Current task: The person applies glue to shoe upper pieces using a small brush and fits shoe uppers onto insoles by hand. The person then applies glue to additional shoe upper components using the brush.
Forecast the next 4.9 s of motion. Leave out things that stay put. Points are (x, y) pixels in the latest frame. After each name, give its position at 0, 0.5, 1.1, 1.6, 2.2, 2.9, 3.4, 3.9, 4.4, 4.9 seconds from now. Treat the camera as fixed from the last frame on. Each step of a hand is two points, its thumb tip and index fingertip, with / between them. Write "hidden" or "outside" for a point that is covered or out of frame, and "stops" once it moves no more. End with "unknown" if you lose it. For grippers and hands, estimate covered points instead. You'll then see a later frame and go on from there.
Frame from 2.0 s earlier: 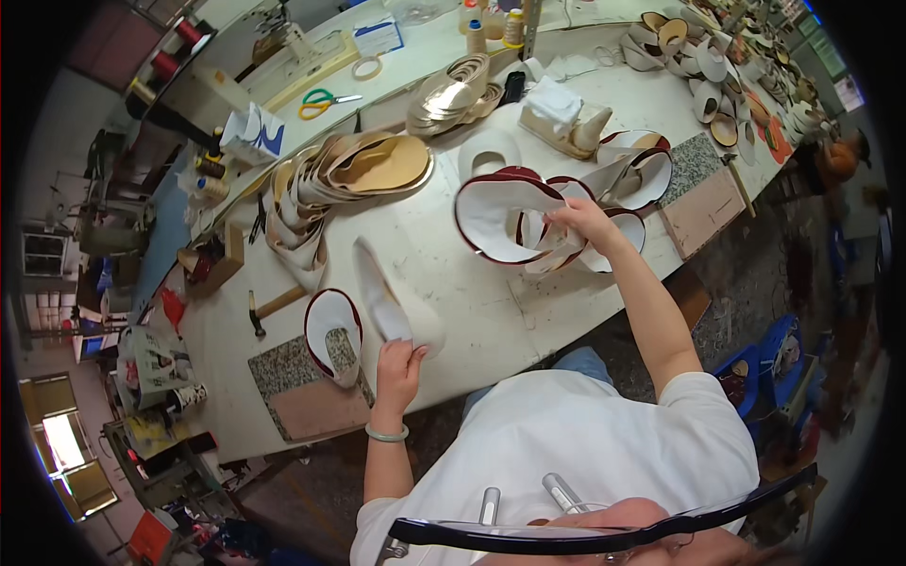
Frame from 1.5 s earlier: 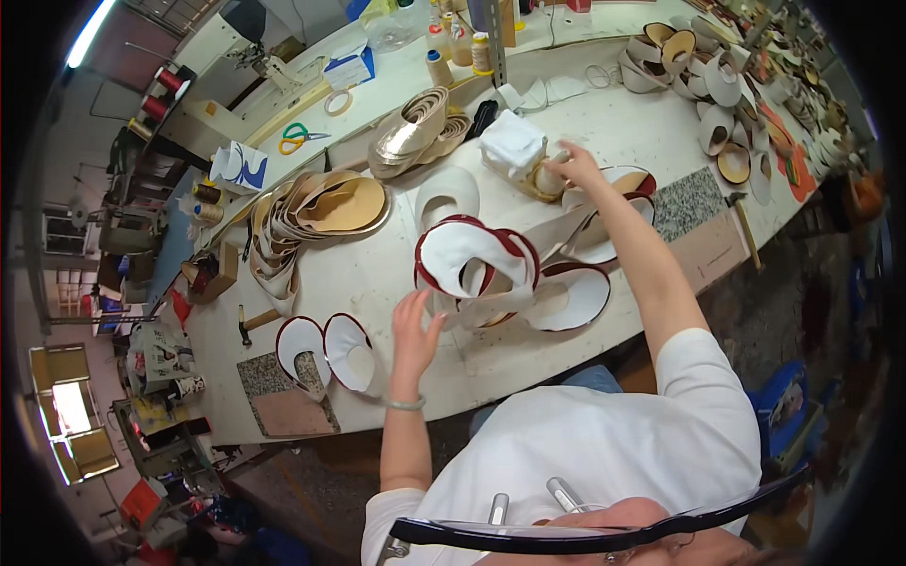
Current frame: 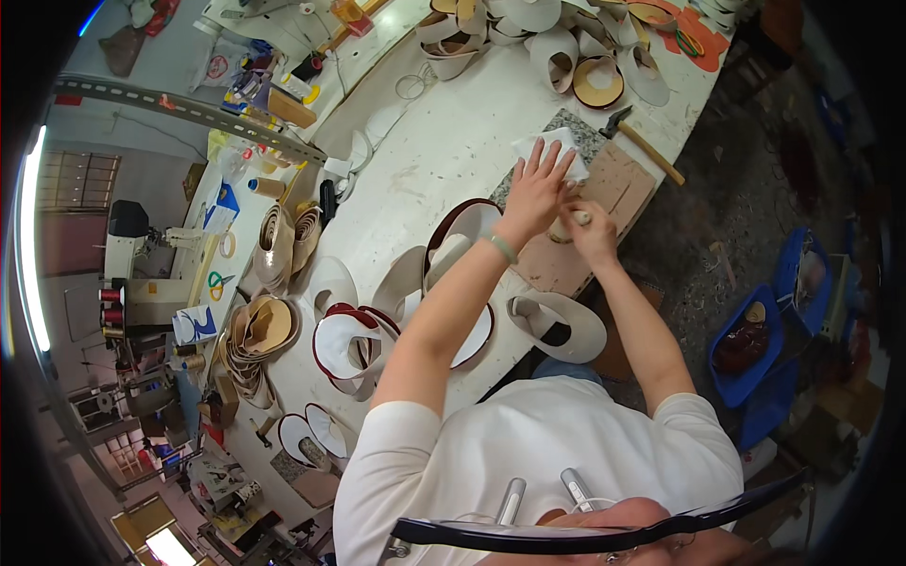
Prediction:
beige conical lid: (569, 225) (579, 238) (633, 184) stops
small yellow glue brush: hidden hidden (586, 230) (580, 222) (587, 238) (544, 269) (571, 290) (597, 254) (590, 281) (562, 309)
white shoe upper with red trim: (559, 325) (559, 325) (550, 308) (526, 347) (436, 397) (439, 390) (474, 370) (543, 372) (558, 332) (533, 327)
left hand: (566, 187)/(570, 156) (580, 189)/(578, 160) (525, 294)/(520, 271) (507, 342)/(505, 318) (430, 387)/(436, 354) (480, 336)/(469, 291) (469, 299)/(488, 277) (519, 293)/(540, 278) (512, 246)/(546, 245) (529, 349)/(530, 330)
right hand: (564, 214)/(572, 208) (582, 258)/(588, 246) (635, 184)/(645, 185) (582, 237)/(592, 236) (600, 270)/(601, 261) (560, 316)/(561, 299) (577, 335)/(581, 319) (629, 290)/(632, 270) (583, 331)/(584, 304) (582, 328)/(578, 317)

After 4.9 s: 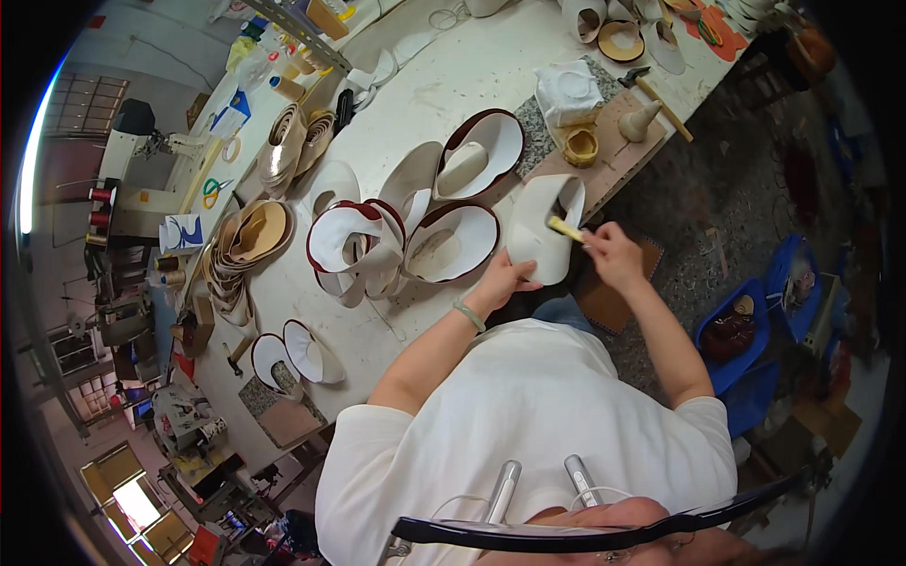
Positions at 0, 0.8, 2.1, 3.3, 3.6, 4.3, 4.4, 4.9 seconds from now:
small yellow glue brush: (568, 231) (589, 194) (550, 234) (600, 163) (564, 152) (597, 154) (595, 165) (616, 201)
white shoe upper with red trim: (545, 226) (530, 229) (541, 230) (420, 74) stops
white shoe upper with red trim: (478, 154) (478, 154) (478, 154) (462, 132) (506, 138) (531, 157) (533, 163) (555, 201)
left hand: (534, 263)/(535, 248) (507, 261)/(507, 244) (529, 258)/(530, 243) (479, 173)/(478, 162) (524, 162)/(516, 132) (518, 168)/(516, 135) (516, 165)/(520, 137) (507, 168)/(528, 159)
right hand: (589, 247)/(585, 236) (603, 215)/(602, 205) (577, 248)/(569, 238) (619, 183)/(616, 175) (600, 175)/(598, 159) (617, 192)/(619, 175) (616, 203)/(618, 186) (579, 221)/(580, 200)

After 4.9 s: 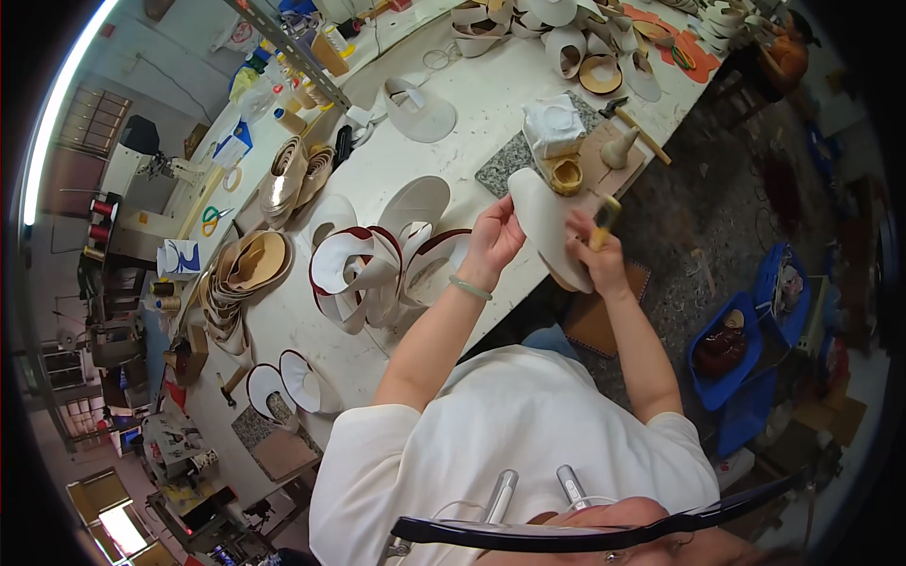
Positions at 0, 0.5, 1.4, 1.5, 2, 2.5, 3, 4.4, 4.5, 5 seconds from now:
small yellow glue brush: (603, 222) (535, 243) (535, 191) (508, 237) (572, 178) (584, 205) (577, 177) (563, 214) (575, 203) (540, 208)
white shoe upper with red trim: (546, 226) (532, 244) (518, 247) (514, 252) (505, 209) (460, 93) stops
white shoe upper with red trim: (436, 266) (436, 266) (436, 266) (436, 266) (436, 266) (447, 263) (483, 206) (538, 214) (542, 209) (527, 233)
left hand: (503, 196)/(521, 187) (529, 275)/(519, 254) (498, 272)/(493, 252) (501, 273)/(494, 254) (492, 221)/(485, 198) (446, 302)/(443, 286) (483, 221)/(478, 206) (496, 180)/(514, 174) (498, 179)/(515, 173) (553, 275)/(551, 259)
right hand: (570, 241)/(570, 222) (559, 248)/(561, 237) (555, 203)/(552, 198) (531, 237)/(527, 234) (590, 198)/(590, 186) (593, 223)/(598, 215) (589, 189)/(591, 185) (585, 226)/(587, 211) (582, 228)/(587, 209) (532, 228)/(536, 221)

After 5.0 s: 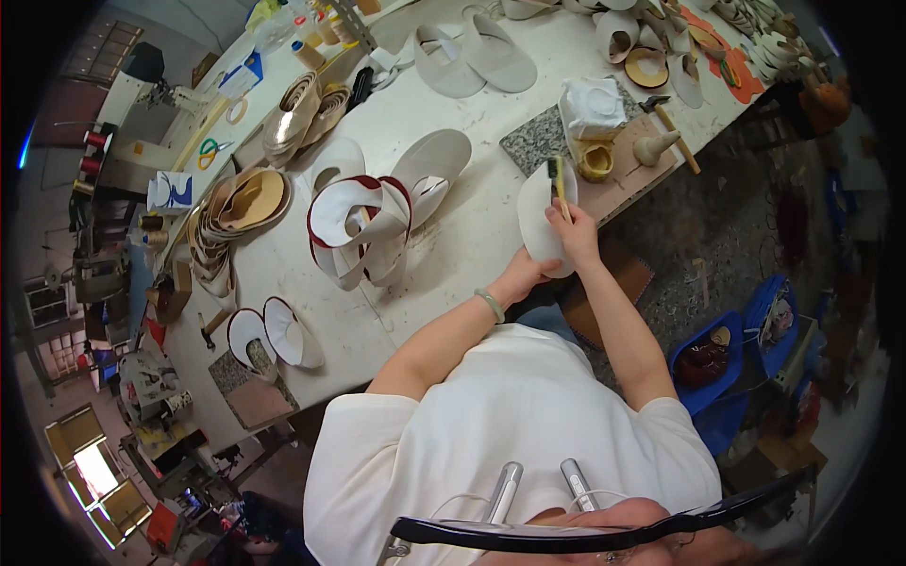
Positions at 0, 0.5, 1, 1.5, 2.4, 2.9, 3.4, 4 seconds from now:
small yellow glue brush: (561, 190) (576, 212) (515, 230) (540, 233) (579, 213) (428, 188) (546, 184) (620, 183)
white shoe upper with red trim: (546, 216) (511, 237) (510, 249) (513, 243) (512, 80) (489, 60) stops
white shoe upper with red trim: (347, 214) (347, 214) (347, 214) (347, 214) (347, 214) (348, 219) (278, 230) (300, 185)
white shoe upper with red trim: hidden hidden hidden hidden hidden (375, 241) (375, 241) (343, 219)
left hand: (563, 262)/(563, 244) (497, 261)/(497, 243) (496, 279)/(493, 252) (496, 270)/(492, 247) (511, 141)/(488, 120) (404, 226)/(388, 226) (288, 257)/(281, 242) (363, 248)/(336, 218)
right hand: (549, 209)/(553, 202) (595, 229)/(594, 221) (534, 243)/(527, 237) (564, 241)/(560, 235) (595, 233)/(597, 222) (422, 217)/(436, 196) (544, 215)/(555, 205) (626, 202)/(631, 195)

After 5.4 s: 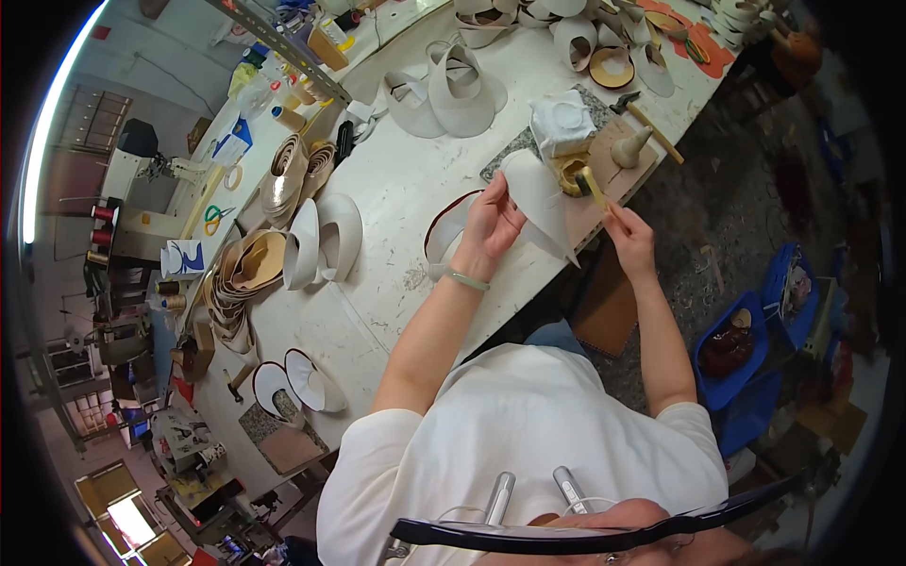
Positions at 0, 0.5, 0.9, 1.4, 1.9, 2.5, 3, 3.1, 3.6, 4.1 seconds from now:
small yellow glue brush: (593, 190) (543, 212) (583, 237) (559, 205) (565, 232) (579, 254) (586, 174) (583, 172) (602, 177) (428, 225)
white shoe upper with red trim: (539, 202) (551, 244) (532, 255) (540, 259) (543, 254) (535, 245) (430, 133) stops
white shoe upper with red trim and tan strip: (452, 231) (452, 231) (452, 231) (452, 231) (452, 231) (452, 231) (469, 219) (466, 221) (375, 230) (372, 293)
left hand: (495, 171)/(517, 164) (551, 277)/(543, 257) (512, 277)/(510, 262) (520, 283)/(517, 265) (521, 274)/(517, 256) (520, 259)/(514, 237) (443, 270)/(453, 245) (430, 273)/(441, 258) (419, 272)/(418, 257) (439, 316)/(429, 300)
right hand: (594, 218)/(601, 195) (558, 231)/(560, 222) (601, 250)/(601, 242) (576, 224)/(571, 220) (590, 248)/(587, 239) (601, 263)/(600, 255) (601, 184)/(602, 177) (594, 182)/(596, 175) (606, 203)/(610, 193) (440, 248)/(436, 194)

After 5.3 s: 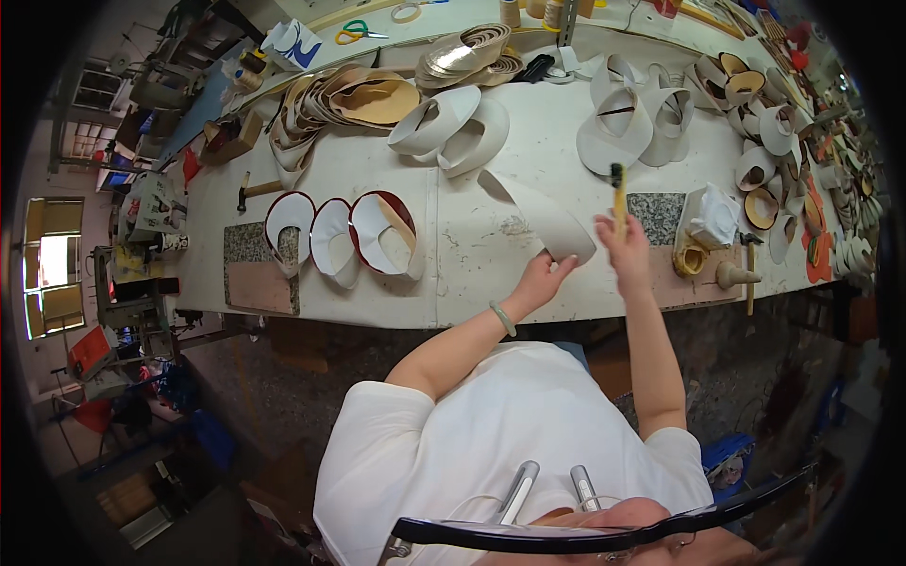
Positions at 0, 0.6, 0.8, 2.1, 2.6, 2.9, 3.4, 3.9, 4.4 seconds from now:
small yellow glue brush: (619, 200) (634, 218) (641, 228) (576, 260) (554, 235) (564, 212) (581, 284) (671, 192) (688, 264)
white shoe upper with red trim: (544, 219) (562, 216) (575, 216) (538, 258) (537, 269) (534, 270) (527, 262) (624, 202) (616, 158)
left hand: (577, 265)/(566, 239) (571, 243)/(576, 220) (577, 228)/(584, 209) (524, 280)/(524, 252) (525, 292)/(528, 263) (516, 293)/(518, 263) (514, 273)/(515, 245) (619, 215)/(618, 184) (547, 161)/(523, 131)
right hand: (603, 223)/(611, 212) (641, 245)/(644, 234) (638, 259)/(641, 248) (584, 284)/(581, 268) (568, 253)/(560, 243) (572, 236)/(568, 226) (597, 297)/(593, 287) (674, 222)/(676, 206) (691, 286)/(697, 274)

